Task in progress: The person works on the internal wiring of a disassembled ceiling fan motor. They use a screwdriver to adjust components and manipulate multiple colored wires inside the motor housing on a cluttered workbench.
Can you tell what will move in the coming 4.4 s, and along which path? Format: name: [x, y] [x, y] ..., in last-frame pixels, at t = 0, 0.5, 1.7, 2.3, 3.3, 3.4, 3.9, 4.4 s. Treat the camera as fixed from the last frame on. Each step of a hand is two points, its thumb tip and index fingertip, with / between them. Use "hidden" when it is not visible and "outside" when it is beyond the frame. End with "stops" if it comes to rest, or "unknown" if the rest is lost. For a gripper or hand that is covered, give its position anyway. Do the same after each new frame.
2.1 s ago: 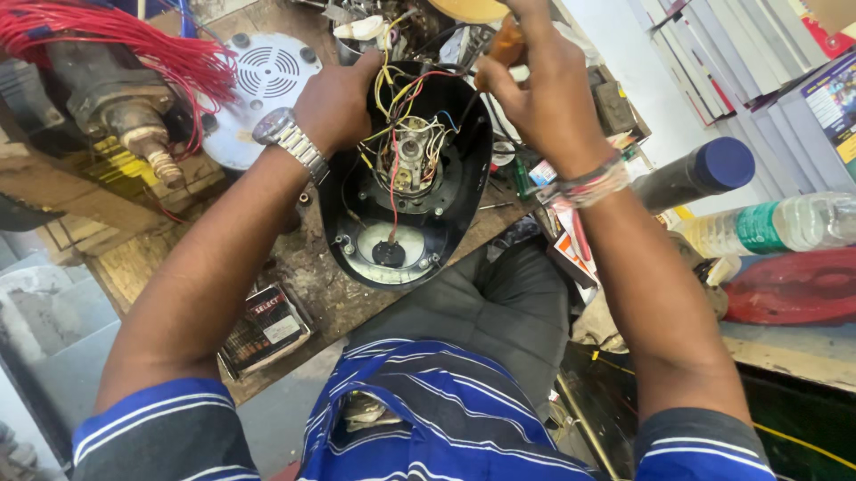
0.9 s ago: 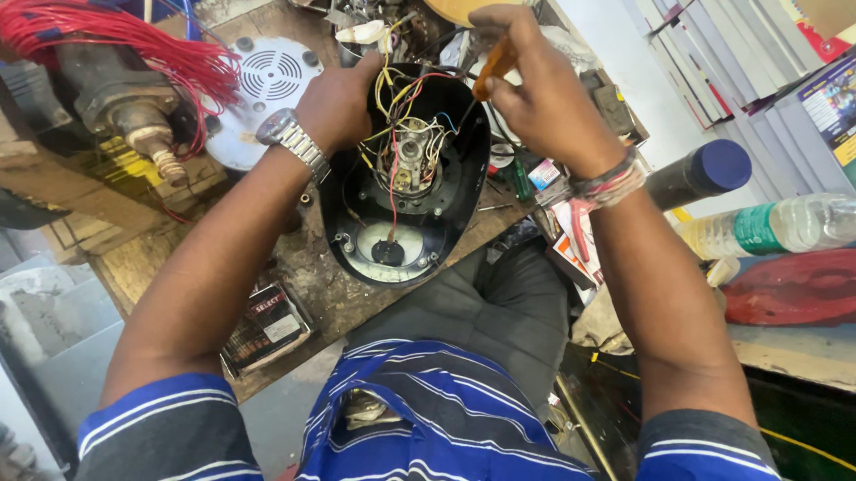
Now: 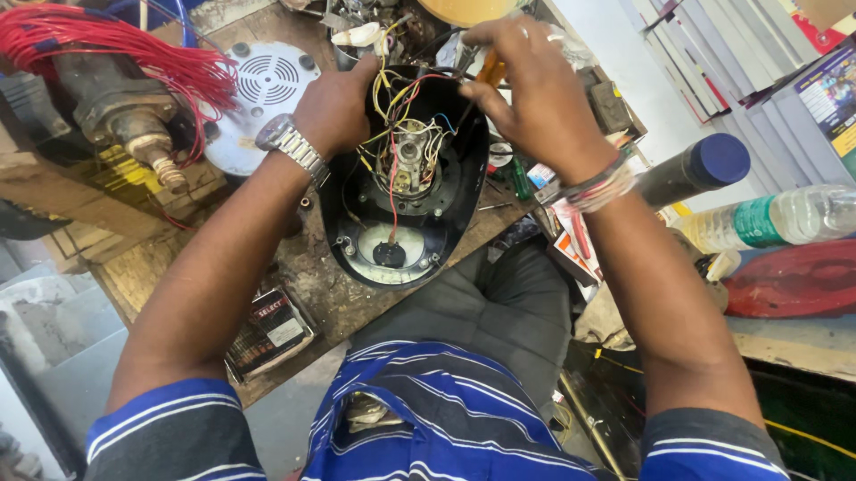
orange-handled screwdriver: [490, 72] [500, 68] [496, 73] [489, 75] [491, 70] [491, 71] [487, 70] [621, 130]
right hand: [469, 89]/[478, 31] [469, 89]/[472, 29] [471, 89]/[484, 28] [478, 90]/[479, 31] [468, 82]/[485, 25] [469, 84]/[486, 26] [460, 79]/[490, 17] [590, 123]/[678, 67]

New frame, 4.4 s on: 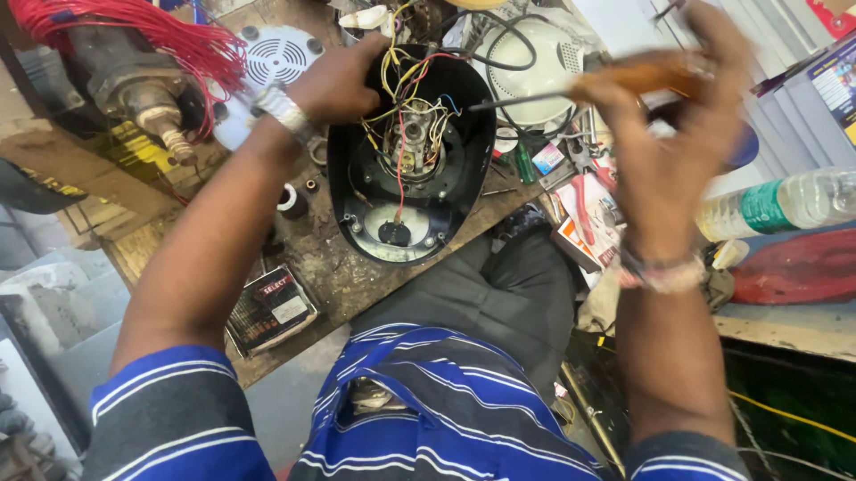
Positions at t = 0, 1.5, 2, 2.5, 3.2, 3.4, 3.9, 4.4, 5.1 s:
black motor housing with wires: [409, 154] [399, 150] [391, 156] [399, 153] [430, 165] [435, 163] [442, 158] stops
orange-handled screwdriver: [618, 83] [509, 174] [514, 169] [514, 169] [514, 169] [514, 169] hidden hidden hidden
small metal screw: [499, 192] [499, 192] [499, 192] [484, 203] [558, 165] [568, 165] hidden hidden hidden
left hand: [372, 93]/[383, 43] [320, 122]/[339, 112] [315, 132]/[349, 120] [322, 132]/[356, 125] [358, 162]/[367, 126] [357, 158]/[375, 124] [365, 149]/[369, 124] stops
right hand: [593, 97]/[682, 36] [454, 197]/[468, 160] [530, 244]/[532, 236] [471, 216]/[475, 204] [553, 188]/[560, 170] [564, 166]/[571, 151] [409, 164]/[408, 159] [403, 163]/[417, 162] [385, 164]/[401, 165]

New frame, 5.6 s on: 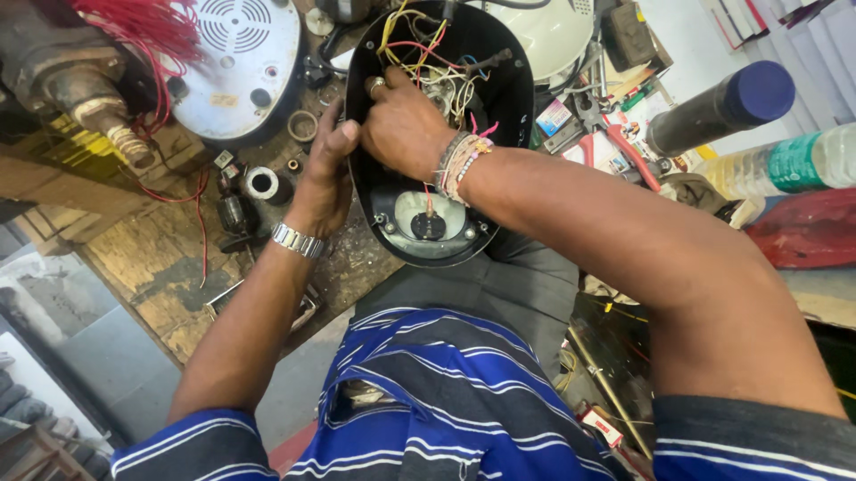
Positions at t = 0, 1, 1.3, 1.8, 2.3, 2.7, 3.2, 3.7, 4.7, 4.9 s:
orange-handled screwdriver: hidden hidden hidden hidden hidden [588, 104] [472, 108] [416, 94] [361, 96] [350, 96]
left hand: [347, 131]/[351, 94] [345, 129]/[338, 87] [345, 125]/[346, 81] [344, 121]/[342, 82] stops
right hand: [369, 138]/[390, 143] [568, 46]/[562, 27] [519, 142]/[518, 127] [504, 144]/[509, 134] [518, 149]/[518, 134] [599, 103]/[620, 81] [459, 102]/[509, 16] [404, 105]/[405, 41] [360, 122]/[330, 61] [348, 117]/[297, 46]

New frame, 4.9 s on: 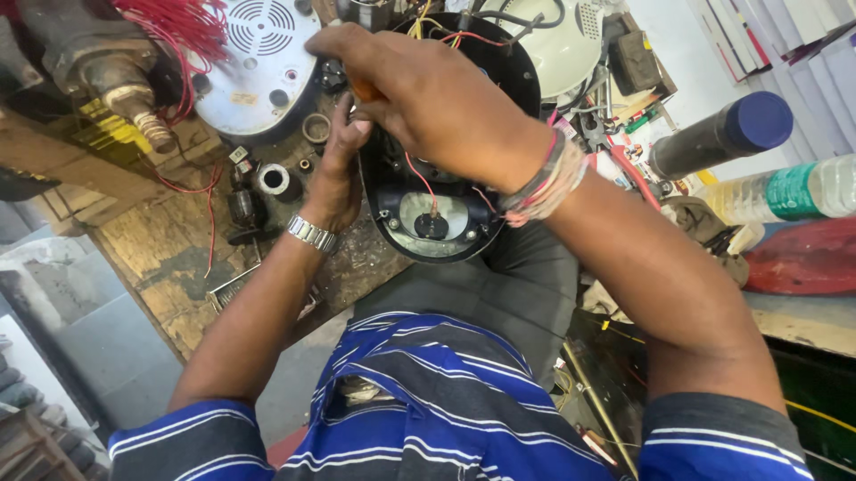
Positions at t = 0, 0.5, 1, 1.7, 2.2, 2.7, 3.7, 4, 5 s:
black motor housing with wires: [447, 139] [449, 139] [448, 137] [448, 137] [448, 139] [447, 140] [459, 148] [459, 149] [465, 146]
orange-handled screwdriver: [366, 91] [428, 95] [431, 97] [408, 103] [392, 107] [390, 104] [414, 103] [420, 89] [495, 162]
right hand: [362, 116]/[321, 46] [421, 113]/[394, 51] [423, 117]/[410, 62] [370, 117]/[338, 48] [374, 130]/[347, 56] [387, 123]/[349, 71] [404, 136]/[383, 70] [418, 113]/[406, 42] [513, 187]/[527, 129]

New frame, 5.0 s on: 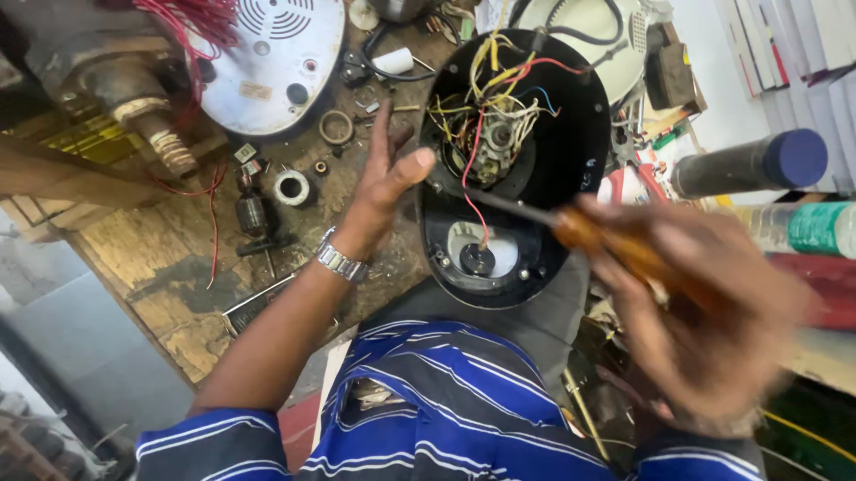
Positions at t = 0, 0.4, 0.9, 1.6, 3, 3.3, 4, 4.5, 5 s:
black motor housing with wires: [508, 167] [502, 167] [502, 167] [497, 163] [490, 161] [490, 163] [488, 165] [488, 167] [504, 155]
orange-handled screwdriver: [599, 237] [521, 155] [511, 153] [461, 158] hidden [461, 152] [471, 146] [475, 147] [477, 154]
left hand: [419, 161]/[385, 100] [416, 158]/[383, 99] [413, 158]/[383, 99] [408, 155]/[386, 91] [405, 150]/[382, 89] [409, 152]/[385, 88] [408, 150]/[384, 91] [409, 150]/[387, 94] [418, 136]/[390, 103]
right hand: [612, 261]/[656, 216] [504, 169]/[522, 122] [491, 168]/[500, 119] [445, 174]/[418, 118] [439, 162]/[426, 102] [444, 167]/[424, 101] [458, 161]/[456, 96] [464, 172]/[441, 113] [465, 171]/[455, 106]

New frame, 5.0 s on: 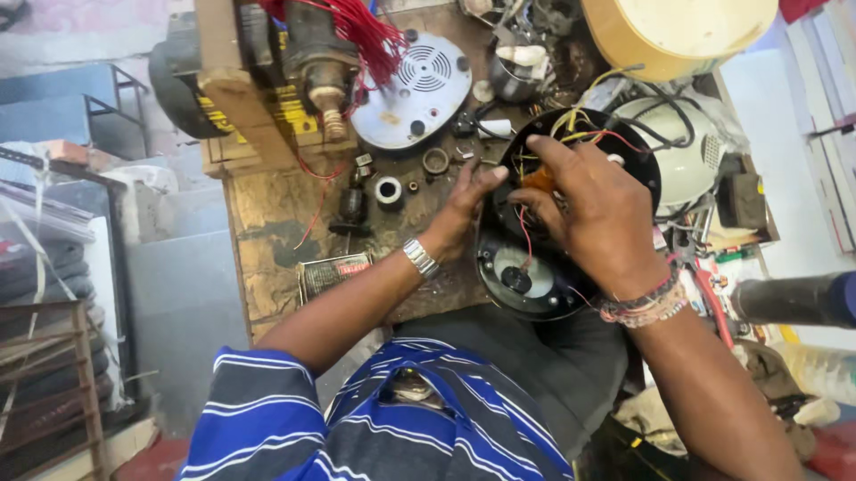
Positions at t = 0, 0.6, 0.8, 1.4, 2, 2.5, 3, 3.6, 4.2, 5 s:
black motor housing with wires: [564, 214] [565, 212] [565, 211] [551, 213] stops
orange-handled screwdriver: [539, 180] [542, 174] [547, 179] [534, 179] [539, 165] [612, 161] [704, 176] [685, 163] [676, 154] [678, 145]
left hand: [497, 173]/[483, 154] [499, 171]/[492, 160] [498, 171]/[491, 161] [488, 171]/[499, 156] [485, 171]/[496, 161] [489, 169]/[515, 167] [491, 170]/[502, 156] stops
right hand: [526, 194]/[531, 137] [534, 189]/[531, 137] [526, 187]/[538, 139] [528, 195]/[528, 148] [536, 177]/[537, 136] [609, 178]/[638, 126] [679, 177]/[743, 142] [664, 166]/[715, 130] [640, 151]/[692, 110] [643, 148]/[695, 99]

